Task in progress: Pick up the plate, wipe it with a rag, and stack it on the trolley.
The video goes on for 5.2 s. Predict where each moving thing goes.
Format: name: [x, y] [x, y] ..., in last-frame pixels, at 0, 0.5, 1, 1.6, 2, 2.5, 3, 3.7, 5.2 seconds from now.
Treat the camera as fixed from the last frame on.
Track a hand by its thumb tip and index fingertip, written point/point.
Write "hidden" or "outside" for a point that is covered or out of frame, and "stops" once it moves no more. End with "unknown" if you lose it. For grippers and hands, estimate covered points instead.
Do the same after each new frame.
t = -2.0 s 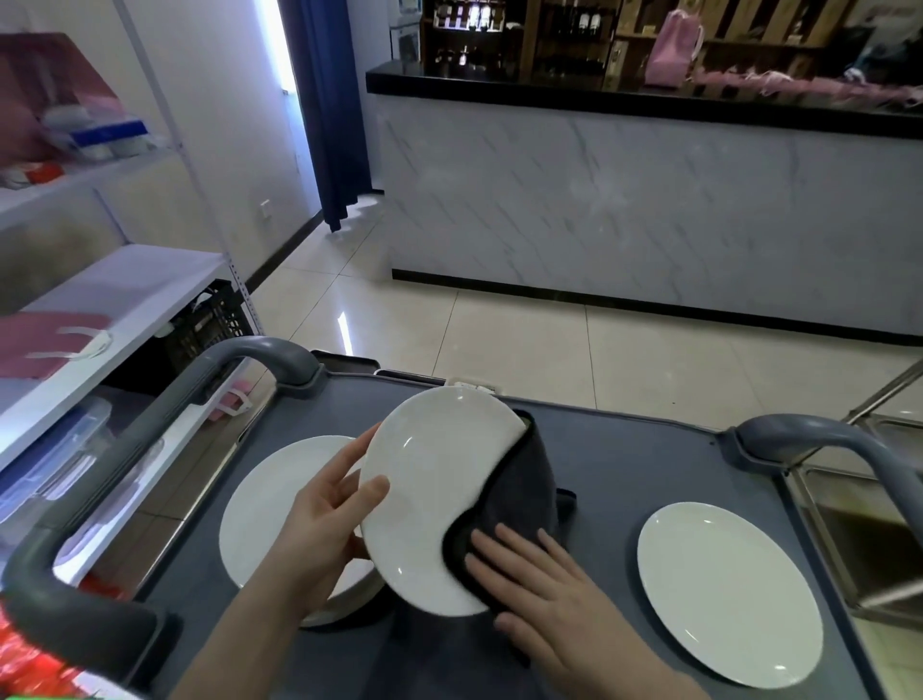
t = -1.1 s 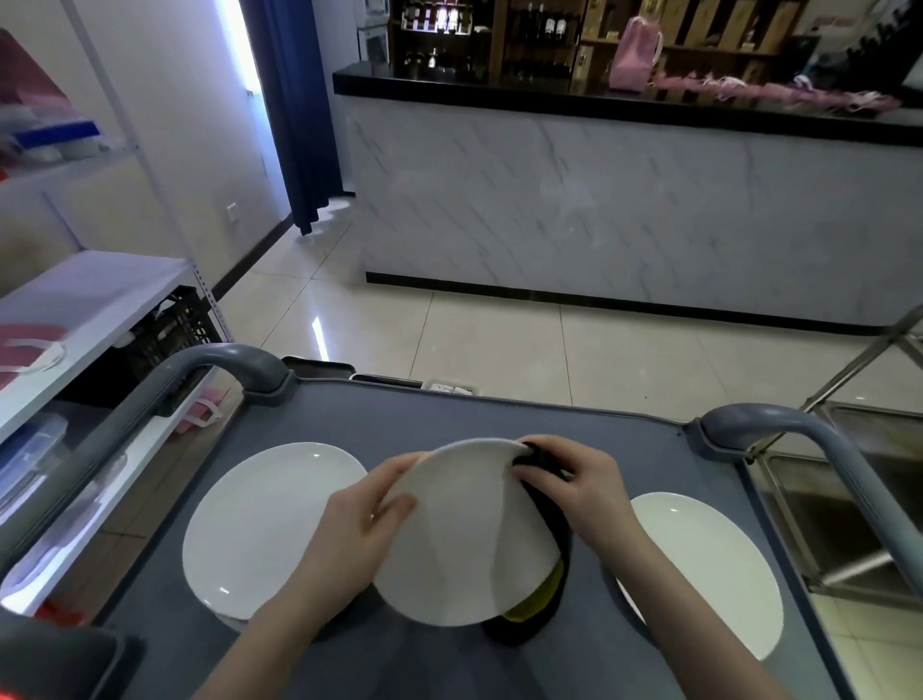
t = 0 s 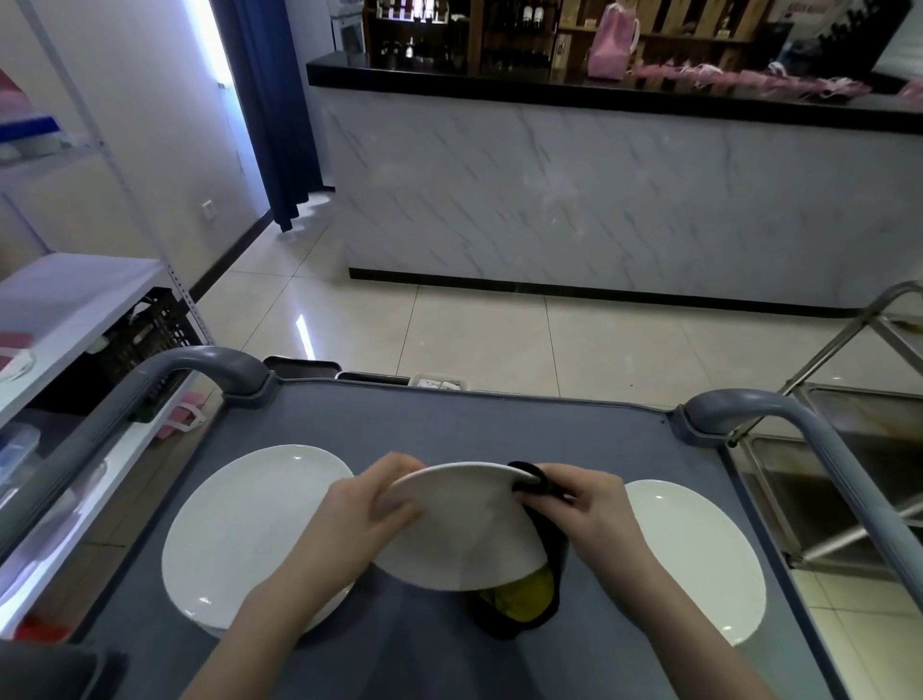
white round plate: [459, 525] [468, 529] [462, 521] [462, 513] [460, 528] [464, 515] [458, 507] [458, 514] [457, 527]
left hand: [415, 506]/[428, 480] [432, 505]/[450, 498] [415, 485]/[421, 490] [398, 486]/[403, 493] [436, 487]/[439, 486] [435, 479]/[435, 484] [403, 474]/[405, 478] [418, 484]/[417, 489] [455, 492]/[460, 491]
right hand: [523, 495]/[513, 479] [496, 501]/[483, 489] [516, 499]/[507, 490] [520, 495]/[510, 483] [500, 499]/[491, 488] [487, 487]/[484, 480] [513, 487]/[500, 472] [503, 488]/[489, 472] [474, 487]/[460, 473]

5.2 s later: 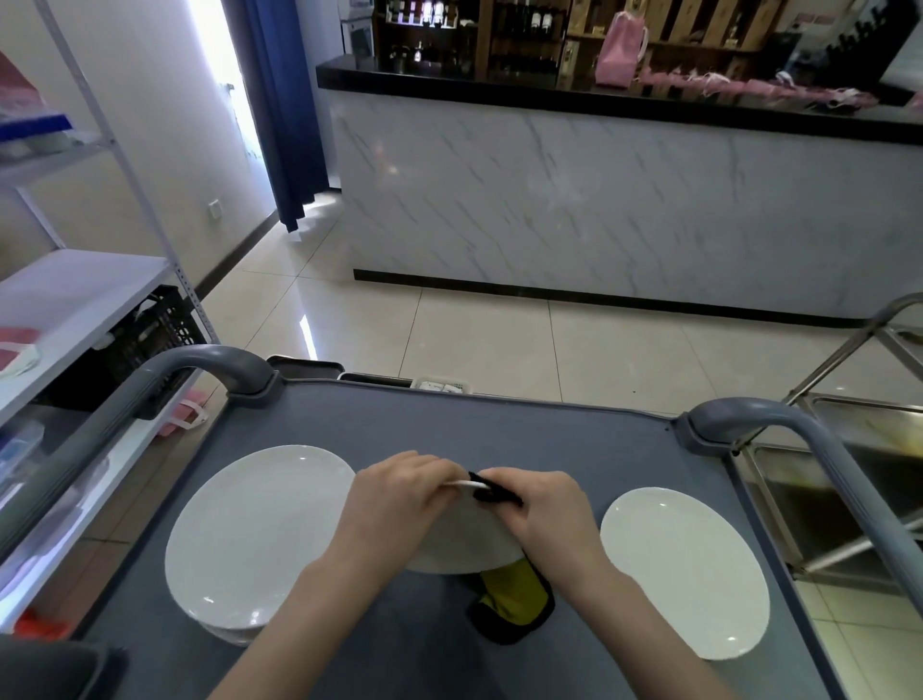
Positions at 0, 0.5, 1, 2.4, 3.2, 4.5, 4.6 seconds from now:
white round plate: [461, 531] [462, 513] [465, 513] [458, 514] [418, 510] [423, 519] [413, 509]
yellow and black rag: [513, 585] [521, 579] [532, 581] [503, 569] [481, 521] [491, 518] [502, 524]
left hand: [459, 496]/[465, 495] [424, 477]/[429, 482] [398, 483]/[405, 485] [416, 466]/[426, 484] [391, 522]/[387, 462] [385, 512]/[359, 431] [363, 503]/[338, 426]
right hand: [478, 491]/[465, 477] [501, 490]/[489, 475] [531, 489]/[522, 465] [521, 534]/[505, 495] [425, 489]/[411, 441] [451, 442]/[441, 405] [470, 459]/[464, 419]

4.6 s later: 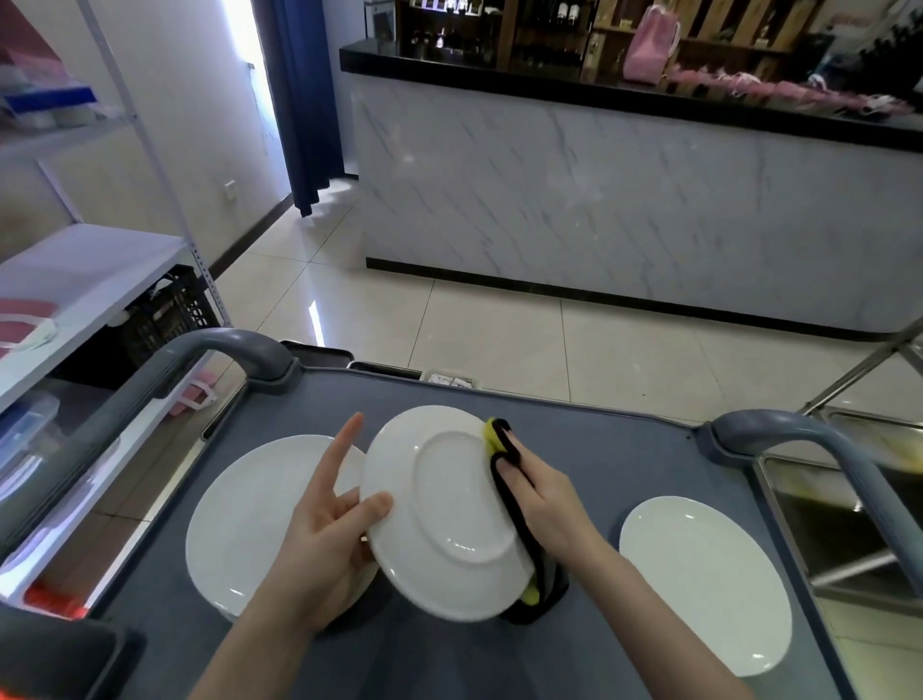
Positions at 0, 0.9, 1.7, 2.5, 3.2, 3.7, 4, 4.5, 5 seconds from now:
white round plate: [450, 512] [423, 480] [537, 475] [685, 545] [713, 579] stops
white round plate: [280, 525] [280, 525] [280, 525] [280, 525] [280, 525] [280, 525] [280, 525] [280, 525] [317, 520]
yellow and black rag: [522, 527] [507, 546] stops
left hand: [394, 502]/[370, 421] [368, 461]/[365, 412] [459, 426]/[479, 441] [606, 495]/[617, 473] [634, 535]/[661, 520] [640, 545]/[655, 530] [564, 510]/[581, 497] [258, 515]/[270, 492] [211, 548]/[209, 508]
right hand: [498, 461]/[493, 420] [507, 578]/[496, 518] [626, 478]/[609, 466] [782, 585]/[771, 537] [821, 632]/[818, 628] [796, 623]/[779, 592] [678, 552]/[672, 512] [417, 525]/[391, 490] [356, 518]/[355, 483]

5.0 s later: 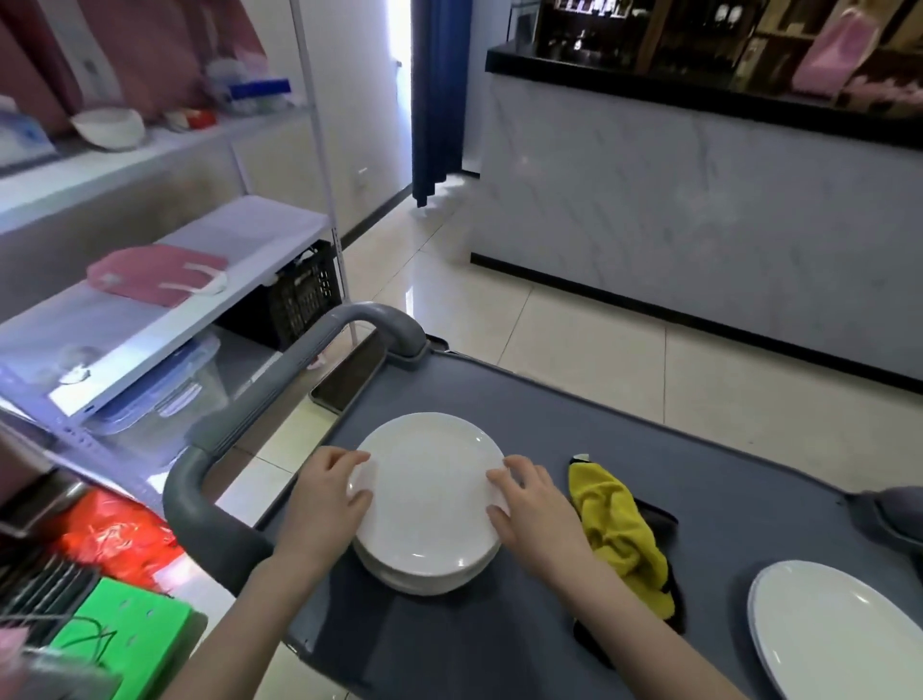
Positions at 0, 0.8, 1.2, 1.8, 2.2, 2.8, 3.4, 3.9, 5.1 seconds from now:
white round plate: [428, 494] [479, 487] [556, 478] [544, 471] [537, 476] [580, 478] [579, 498] [589, 509] [567, 502]
yellow and black rag: [623, 548] [623, 548] [623, 548] [623, 548] [654, 584] [682, 548] [648, 548] [646, 535] [653, 567]
left hand: [362, 497]/[362, 461] [419, 486]/[407, 427] [502, 475]/[502, 439] [512, 460]/[521, 435] [504, 463]/[509, 435] [548, 456]/[541, 415] [556, 475]/[560, 432] [588, 487]/[574, 430] [549, 476]/[548, 431]
right hand: [490, 502]/[488, 469] [554, 506]/[546, 460] [655, 510]/[655, 468] [667, 577]/[678, 556] [693, 543]/[684, 539] [642, 590]/[616, 541] [626, 522]/[616, 468] [594, 496]/[594, 437] [640, 589]/[623, 529]

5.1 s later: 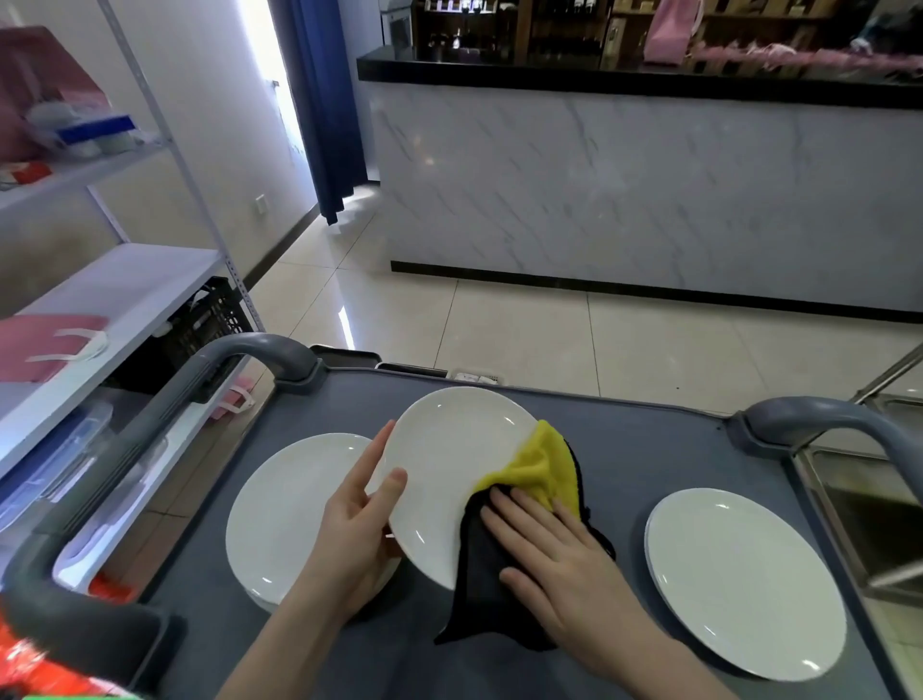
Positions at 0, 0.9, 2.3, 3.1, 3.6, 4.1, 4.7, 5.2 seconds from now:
white round plate: [464, 489] [491, 464] [517, 487] [499, 458] [508, 509] [496, 508] [499, 494] [505, 493]
yellow and black rag: [522, 534] [518, 492] [556, 466] [581, 499] [573, 492] [573, 526] [563, 505] [555, 504]
left hand: [405, 471]/[401, 427] [444, 451]/[435, 400] [471, 459]/[464, 398] [440, 458]/[437, 394] [465, 473]/[512, 441] [446, 470]/[484, 454] [453, 474]/[466, 460] [481, 469]/[506, 460]
right hand: [505, 559]/[489, 505] [484, 471]/[466, 406] [512, 455]/[516, 395] [568, 475]/[590, 426] [559, 461]/[546, 432] [574, 497]/[569, 483] [572, 476]/[554, 456] [554, 472]/[536, 454]

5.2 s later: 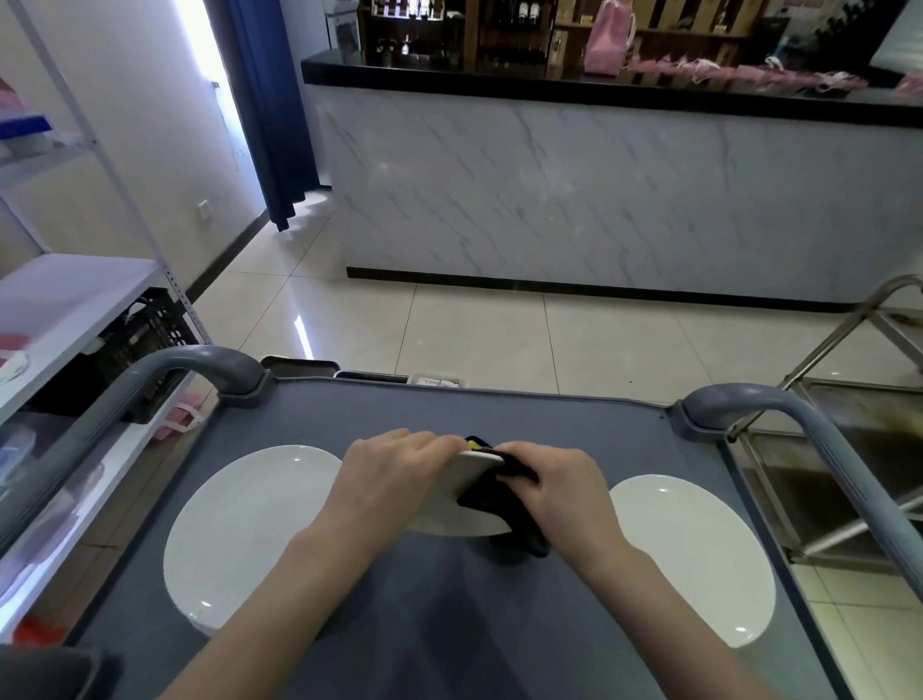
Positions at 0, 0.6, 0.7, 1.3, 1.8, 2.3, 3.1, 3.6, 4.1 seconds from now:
white round plate: [454, 494] [454, 484] [453, 485] [453, 470] [448, 488] [456, 495] [449, 495] [446, 483] [457, 479]
left hand: [429, 471]/[454, 460] [425, 446]/[427, 448] [447, 455]/[444, 461] [407, 437]/[407, 438] [415, 450]/[414, 454] [482, 446]/[468, 458] [450, 457]/[447, 452] [423, 454]/[425, 453] [391, 458]/[394, 456]
right hand: [502, 469]/[484, 452] [516, 468]/[504, 452] [498, 461]/[484, 448] [524, 465]/[509, 449] [513, 468]/[500, 446] [494, 468]/[480, 452] [499, 471]/[485, 452] [499, 463]/[486, 451] [527, 469]/[518, 450]

